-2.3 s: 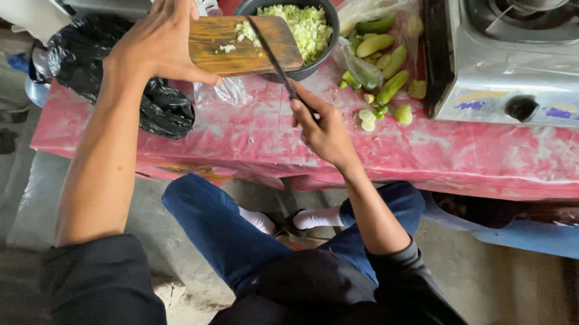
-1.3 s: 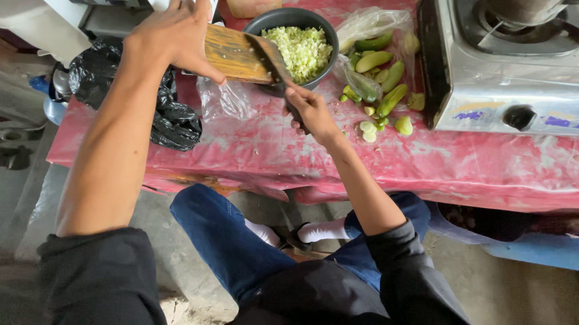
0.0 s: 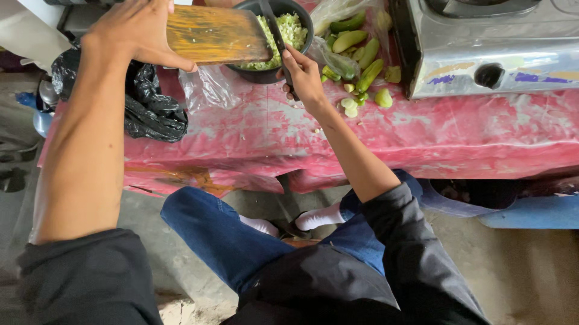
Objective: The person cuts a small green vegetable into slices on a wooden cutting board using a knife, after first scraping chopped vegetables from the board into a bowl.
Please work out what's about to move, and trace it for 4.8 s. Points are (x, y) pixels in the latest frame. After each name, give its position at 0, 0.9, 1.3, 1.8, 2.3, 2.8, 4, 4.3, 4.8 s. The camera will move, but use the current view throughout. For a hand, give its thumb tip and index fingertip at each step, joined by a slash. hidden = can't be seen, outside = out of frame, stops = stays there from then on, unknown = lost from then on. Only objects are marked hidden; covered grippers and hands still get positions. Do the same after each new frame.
wooden cutting board: (206, 35) (205, 46) (220, 57) (220, 61) (219, 59) (225, 68) (273, 148) (272, 152) (269, 157)
black-handled knife: (280, 42) (291, 39) (311, 42) (299, 58) (297, 56) (286, 61) (365, 104) (378, 110) (386, 117)
round pale green vegetable slice: (347, 103) (347, 103) (347, 103) (347, 103) (347, 103) (347, 103) (347, 103) (347, 103) (354, 113)
left hand: (189, 69)/(165, 7) (180, 82)/(155, 29) (187, 80)/(185, 65) (187, 74)/(191, 73) (182, 62)/(201, 68) (184, 66)/(213, 65) (249, 178)/(258, 136) (258, 182)/(260, 132) (355, 141)/(360, 129)
right hand: (286, 55)/(283, 44) (300, 47)/(292, 42) (317, 44)/(305, 39) (313, 63)/(302, 64) (310, 64)/(297, 64) (296, 73)/(288, 60) (368, 113)/(363, 102) (380, 119)/(377, 105) (388, 126)/(384, 115)

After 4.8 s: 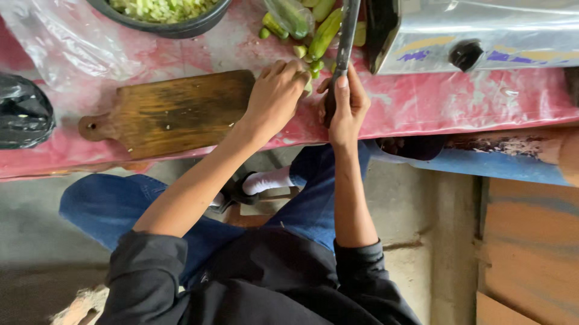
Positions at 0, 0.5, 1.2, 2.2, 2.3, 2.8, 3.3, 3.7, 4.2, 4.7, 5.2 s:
black-handled knife: (342, 63) (342, 64) (342, 58) (341, 47) (342, 43) (268, 121) (253, 131) (255, 124) (243, 117) (235, 120) (235, 120)
round pale green vegetable slice: (303, 79) (310, 82) (297, 86) (251, 95) (232, 96) (221, 106) (219, 102) (225, 102) (232, 102) (235, 104) (237, 102)
left hand: (299, 90)/(307, 73) (295, 90)/(307, 76) (296, 80)/(289, 80) (268, 98)/(258, 88) (252, 103)/(241, 95) (237, 109)/(230, 103) (235, 110)/(228, 106) (234, 110)/(227, 109) (233, 108)/(227, 109) stops
right hand: (343, 78)/(339, 57) (345, 77)/(342, 54) (344, 75)/(337, 56) (340, 73)/(336, 53) (340, 72)/(336, 53) (278, 149)/(282, 124) (260, 156)/(263, 131) (262, 151)/(265, 125) (254, 144)/(258, 123) (245, 144)/(248, 123) (245, 144)/(250, 123)

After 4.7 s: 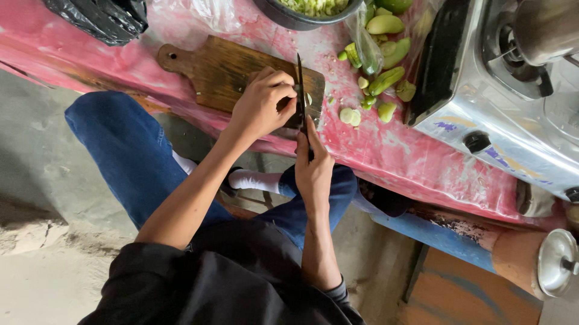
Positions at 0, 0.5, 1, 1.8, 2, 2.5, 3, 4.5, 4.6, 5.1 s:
black-handled knife: (302, 110) (298, 110) (297, 109) (299, 115) (284, 114) (376, 134) (380, 142) (313, 108) stops
round pale green vegetable slice: (304, 97) (303, 96) (303, 95) (292, 87) (291, 90) (288, 96) stops
round pale green vegetable slice: (346, 116) (346, 116) (346, 116) (346, 116) (346, 116) (351, 115) (347, 105) (307, 89) stops
left hand: (294, 100)/(290, 99) (292, 100)/(288, 97) (292, 101)/(288, 99) (293, 98)/(297, 73) (279, 82)/(285, 64) (345, 118)/(351, 107) (347, 116)/(350, 103) (300, 100)/(300, 90) stops
right hand: (302, 134)/(310, 118) (299, 134)/(308, 118) (298, 136)/(306, 119) (296, 141)/(304, 125) (286, 140)/(292, 122) (375, 154)/(375, 135) (377, 164)/(377, 146) (311, 135)/(319, 119) stops

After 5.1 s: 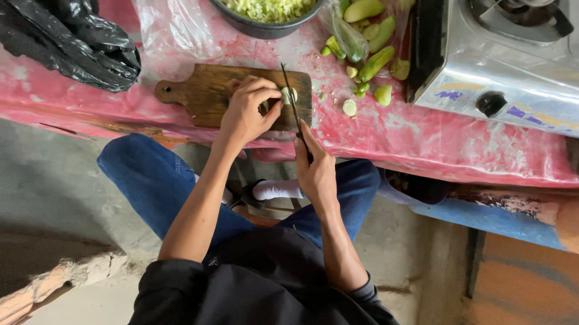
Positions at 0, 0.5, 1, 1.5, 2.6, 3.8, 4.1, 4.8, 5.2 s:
black-handled knife: (295, 113) (291, 114) (290, 111) (300, 113) (298, 121) (364, 145) (358, 143) (324, 139) (320, 138)
round pale green vegetable slice: (289, 96) (289, 96) (288, 95) (292, 96) (265, 98) (253, 104) stops
round pale green vegetable slice: (349, 107) (349, 107) (349, 107) (349, 107) (349, 107) (339, 113) (332, 109) (263, 93) (263, 92)
left hand: (281, 103)/(279, 98) (279, 102)/(276, 99) (278, 101)/(275, 98) (275, 98)/(275, 92) (259, 99)/(269, 83) (340, 122)/(343, 107) (333, 120)/(335, 102) (268, 100)/(260, 84) (267, 97)/(259, 82)
right hand: (298, 140)/(303, 122) (294, 141)/(300, 124) (295, 140)/(302, 122) (299, 137)/(306, 121) (297, 145)/(303, 128) (367, 164)/(362, 147) (361, 165)/(355, 148) (330, 161)/(324, 143) (327, 160)/(320, 142)

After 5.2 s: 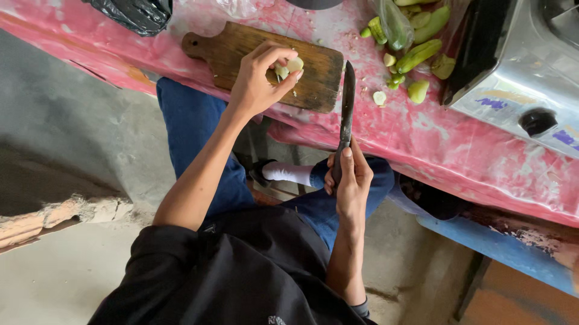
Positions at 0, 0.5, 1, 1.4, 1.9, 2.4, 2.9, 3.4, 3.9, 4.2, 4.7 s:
black-handled knife: (346, 125) (340, 114) (335, 98) (333, 96) (325, 106) (320, 112) (318, 96) (315, 93) (313, 88) (310, 84) (307, 82)
round pale green vegetable slice: (295, 65) (303, 72) (304, 70) (304, 71) (309, 72) (312, 71) (313, 71) (314, 77) stops
left hand: (299, 72)/(293, 53) (305, 79)/(301, 61) (306, 80)/(303, 63) (306, 81)/(303, 63) (305, 83)/(309, 65) (305, 82)/(305, 70) (303, 81)/(303, 71) (302, 82)/(303, 74) (298, 81)/(298, 73) stops
right hand: (348, 148)/(345, 129) (339, 139)/(343, 119) (332, 129)/(338, 110) (330, 126)/(337, 108) (321, 137)/(333, 119) (315, 144)/(327, 126) (312, 130)/(324, 113) (312, 121)/(321, 105) (311, 119)/(321, 102) (306, 112)/(316, 94) (305, 113)/(315, 92)

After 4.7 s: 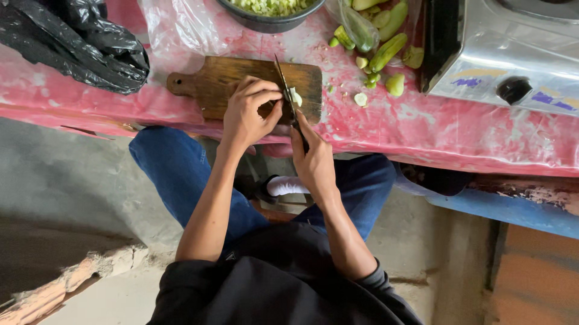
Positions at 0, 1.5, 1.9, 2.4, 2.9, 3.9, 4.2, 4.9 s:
black-handled knife: (290, 104) (302, 105) (286, 111) (349, 120) (368, 135) (364, 127) stops
round pale green vegetable slice: (295, 97) (281, 95) (276, 94) (283, 97) stops
left hand: (281, 104)/(279, 98) (278, 102)/(274, 70) (277, 103)/(274, 72) (295, 101)/(294, 83) (353, 111)/(352, 99) (353, 109)/(350, 99) (354, 108)/(351, 96) (361, 102)/(355, 90)
right hand: (295, 132)/(300, 111) (305, 137)/(311, 116) (289, 139)/(295, 118) (345, 145)/(348, 127) (364, 157)/(366, 140) (361, 150)/(362, 134) stops

